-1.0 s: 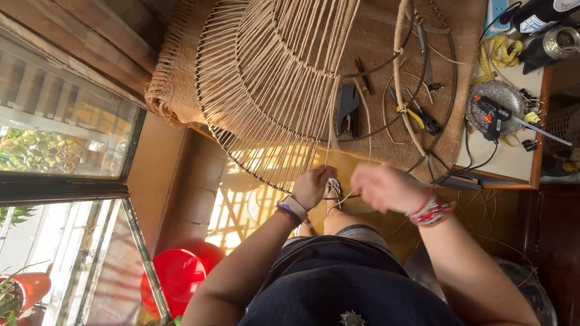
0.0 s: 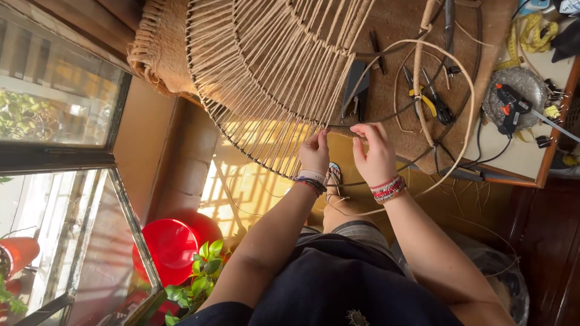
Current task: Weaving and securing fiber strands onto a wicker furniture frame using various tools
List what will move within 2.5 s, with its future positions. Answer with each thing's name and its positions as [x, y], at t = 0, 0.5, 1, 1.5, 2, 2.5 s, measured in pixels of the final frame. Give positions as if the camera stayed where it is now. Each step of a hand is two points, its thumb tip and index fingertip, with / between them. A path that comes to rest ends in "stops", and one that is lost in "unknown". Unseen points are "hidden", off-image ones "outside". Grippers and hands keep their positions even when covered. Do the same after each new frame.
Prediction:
long tan fiber strand: [458, 68] [423, 45] [385, 77] [375, 230] [385, 189] [348, 122]
left hand: [324, 131]/[332, 137] [325, 126]/[338, 130] [331, 149]/[341, 144] [312, 168]/[325, 177] [318, 189]/[305, 195] [323, 185]/[317, 201]
right hand: [358, 138]/[354, 130] [333, 117]/[331, 122] [357, 100]/[350, 101] [360, 186]/[349, 192] [393, 118]/[376, 95] [335, 149]/[330, 137]

